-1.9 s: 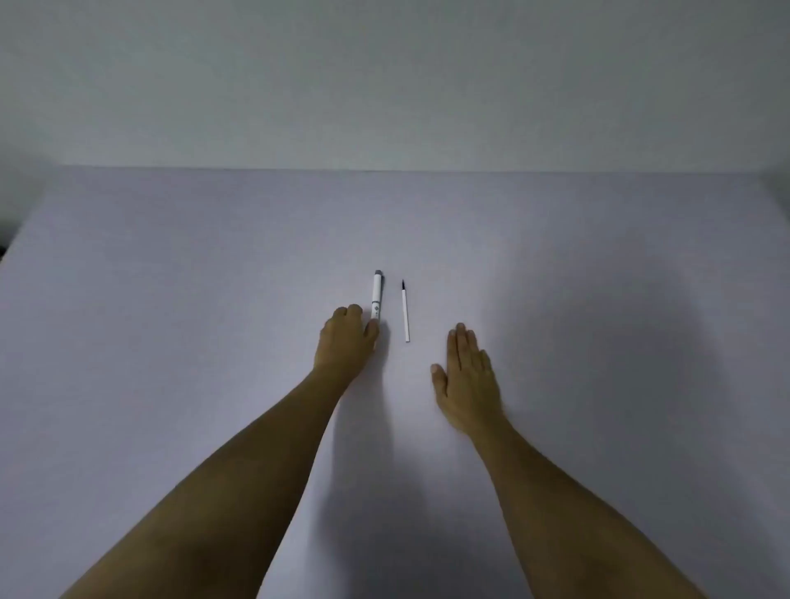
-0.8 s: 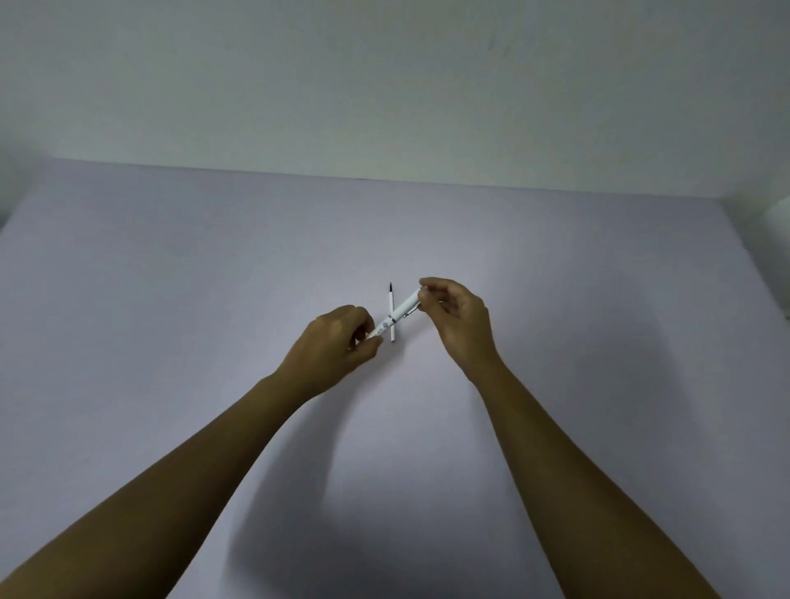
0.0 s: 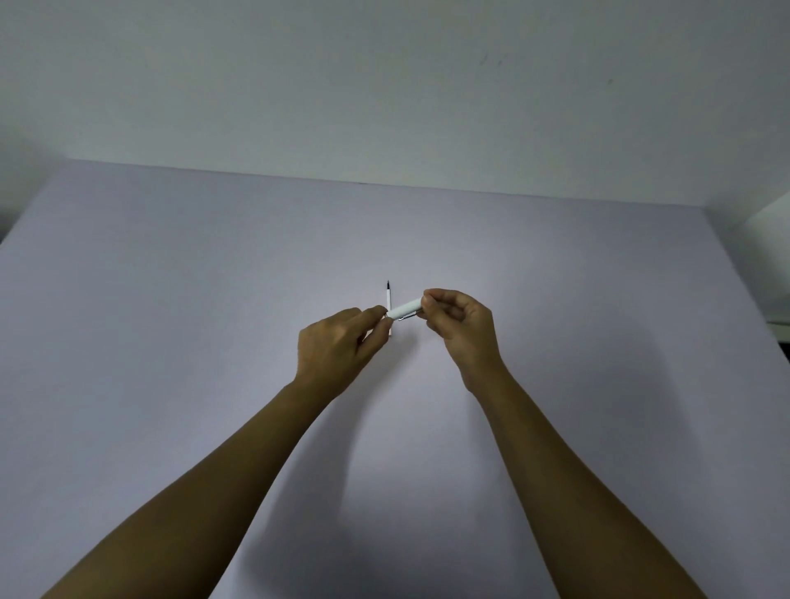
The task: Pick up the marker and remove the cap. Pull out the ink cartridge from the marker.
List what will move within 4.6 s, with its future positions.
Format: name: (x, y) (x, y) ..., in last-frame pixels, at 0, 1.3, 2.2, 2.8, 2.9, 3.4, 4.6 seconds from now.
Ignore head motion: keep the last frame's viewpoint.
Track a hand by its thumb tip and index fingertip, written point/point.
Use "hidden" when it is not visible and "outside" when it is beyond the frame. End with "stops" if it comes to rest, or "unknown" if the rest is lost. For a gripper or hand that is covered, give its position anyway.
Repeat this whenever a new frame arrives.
white marker barrel: (380, 320) (362, 331) (376, 319) (373, 324) (374, 326) (373, 331) (375, 323)
white marker cap with clip: (406, 309) (424, 343) stops
metallic cone tip section: hidden (375, 306) (407, 315) (406, 318) (406, 321) (421, 320) (414, 314)
left hand: (385, 317)/(383, 322) (357, 333)/(367, 333) (366, 326)/(359, 319) (363, 335)/(356, 326) (362, 336)/(357, 328) (364, 342)/(359, 333) (364, 338)/(364, 327)
right hand: (425, 300)/(426, 294) (433, 327)/(435, 324) (409, 318)/(404, 316) (405, 317)/(400, 311) (406, 320)/(404, 320) (405, 328)/(408, 311) (404, 302)/(412, 310)

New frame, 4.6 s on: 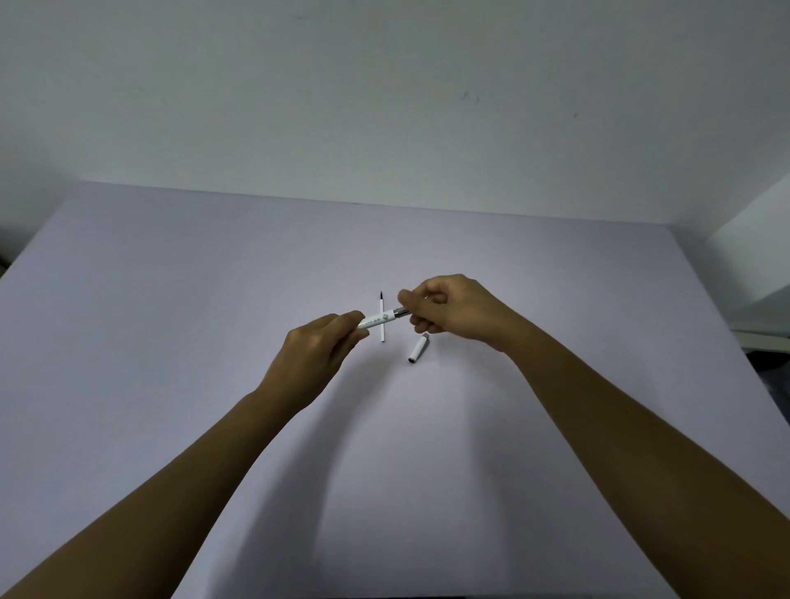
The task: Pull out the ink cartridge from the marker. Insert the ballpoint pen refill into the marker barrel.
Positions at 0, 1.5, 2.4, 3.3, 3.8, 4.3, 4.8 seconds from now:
white marker barrel: (369, 321) (358, 312) (377, 295) (340, 290) (341, 290) (324, 297) (338, 274)
metallic cone tip section: (404, 311) (426, 357) stops
clear ink cartridge with black and yellow bands: hidden (388, 290) (407, 273) (398, 317) stops
white ballpoint refill with black tip: (381, 311) (381, 311) (381, 311) (381, 311) (381, 311) (372, 307) (387, 216)
left hand: (360, 334)/(359, 325) (351, 320)/(349, 318) (371, 303)/(369, 302) (335, 299)/(331, 305) (336, 299)/(332, 304) (320, 306)/(316, 310) (335, 281)/(334, 290)
right hand: (395, 300)/(402, 308) (423, 352)/(434, 350) (413, 273)/(408, 266) (396, 305)/(404, 305) (395, 295)/(403, 297) (375, 304)/(379, 298) (396, 215)/(398, 214)

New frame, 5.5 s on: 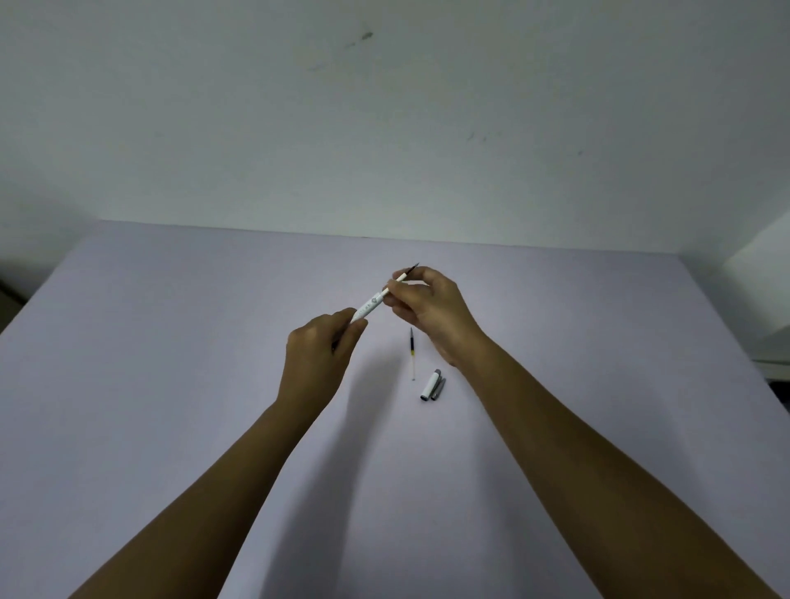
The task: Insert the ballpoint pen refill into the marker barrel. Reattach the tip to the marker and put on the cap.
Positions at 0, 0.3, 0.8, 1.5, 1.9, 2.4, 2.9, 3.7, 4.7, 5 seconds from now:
white marker barrel: (363, 310) (366, 312) (362, 342) (372, 346) (382, 330) (378, 328) (378, 327) (378, 333) (384, 340) (386, 341)
metallic cone tip section: (438, 388) (438, 388) (438, 388) (444, 325) (440, 292) (431, 290) (408, 313) (409, 326) (415, 334) (417, 335)
white ballpoint refill with black tip: (393, 285) (392, 292) (385, 322) (397, 328) (408, 312) (404, 310) hidden hidden hidden hidden
left hand: (360, 319)/(358, 325) (360, 320)/(359, 327) (357, 351)/(355, 360) (367, 354)/(363, 366) (376, 338)/(369, 351) (373, 335)/(365, 349) (372, 334)/(372, 334) (370, 338)/(371, 339) (376, 344)/(374, 346) (379, 346)/(375, 350)
right hand: (394, 276)/(391, 278) (409, 271)/(398, 299) (448, 379)/(456, 381) (451, 319)/(449, 317) (449, 290)/(446, 288) (440, 286)/(440, 283) (414, 313)/(417, 305) (414, 322)/(416, 324) (422, 324)/(422, 336) (421, 323)/(426, 341)

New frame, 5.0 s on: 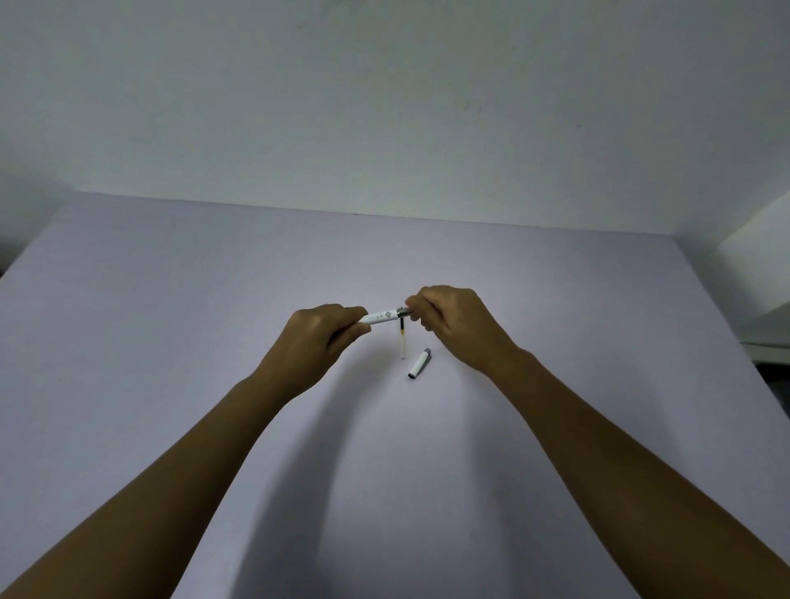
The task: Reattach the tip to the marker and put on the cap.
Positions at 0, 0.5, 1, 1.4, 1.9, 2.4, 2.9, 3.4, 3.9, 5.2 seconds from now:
white marker barrel: (373, 317) (369, 313) (375, 317) (376, 314) (373, 305) (358, 305) (357, 312) (342, 313) (350, 309) (356, 336)
white marker cap with clip: (420, 363) (420, 363) (420, 363) (420, 363) (420, 363) (416, 364) (420, 346) (429, 356) (417, 269) (371, 305)
metallic cone tip section: (405, 311) (406, 304) (407, 312) (405, 309) (406, 298) (392, 294) (394, 299) (379, 299) (386, 294) hidden
left hand: (365, 322)/(362, 326) (363, 318)/(361, 321) (367, 322)/(364, 322) (367, 318)/(367, 318) (364, 310)/(362, 310) (350, 311)/(350, 311) (350, 320)/(350, 319) (336, 321)/(335, 322) (344, 316)/(340, 321) (356, 346)/(337, 367)
right hand: (409, 299)/(415, 317) (404, 308)/(407, 310) (411, 302)/(415, 312) (408, 307)/(411, 308) (416, 279)/(410, 292) (415, 347)/(430, 347) (432, 331)/(442, 330) (428, 348)/(440, 341) (433, 262)/(446, 267) (418, 303)/(420, 292)

